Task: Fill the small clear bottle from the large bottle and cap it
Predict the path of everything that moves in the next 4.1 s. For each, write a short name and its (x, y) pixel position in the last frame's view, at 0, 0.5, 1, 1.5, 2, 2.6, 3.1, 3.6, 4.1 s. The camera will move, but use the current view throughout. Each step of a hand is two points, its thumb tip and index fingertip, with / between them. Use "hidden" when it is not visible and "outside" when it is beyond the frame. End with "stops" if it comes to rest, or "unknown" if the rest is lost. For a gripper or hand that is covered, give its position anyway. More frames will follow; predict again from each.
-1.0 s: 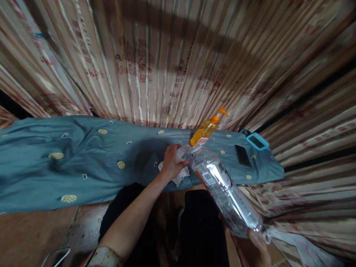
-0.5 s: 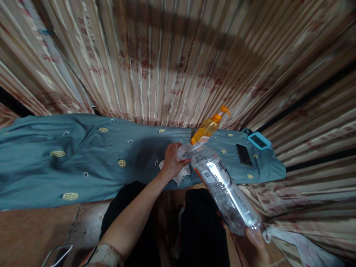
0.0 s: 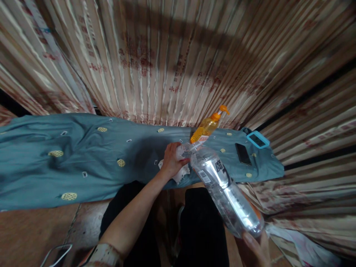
right hand: (244, 226)/(245, 204) (239, 231)/(246, 208) (239, 232)/(247, 210) (239, 231)/(249, 210) (239, 230)/(250, 211) stops

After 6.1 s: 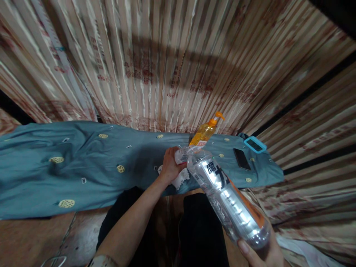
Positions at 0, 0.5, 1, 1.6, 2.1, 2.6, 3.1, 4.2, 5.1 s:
right hand: (237, 233)/(249, 211) (235, 232)/(248, 209) (240, 229)/(250, 207) (241, 230)/(251, 205) (238, 231)/(252, 205) (241, 231)/(253, 205) (240, 231)/(252, 207) stops

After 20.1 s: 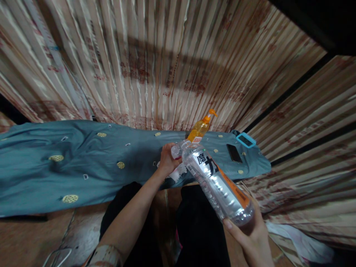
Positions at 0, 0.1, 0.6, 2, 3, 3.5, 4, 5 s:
right hand: (221, 214)/(238, 193) (221, 214)/(238, 193) (221, 213)/(238, 193) (217, 223)/(235, 195) unknown

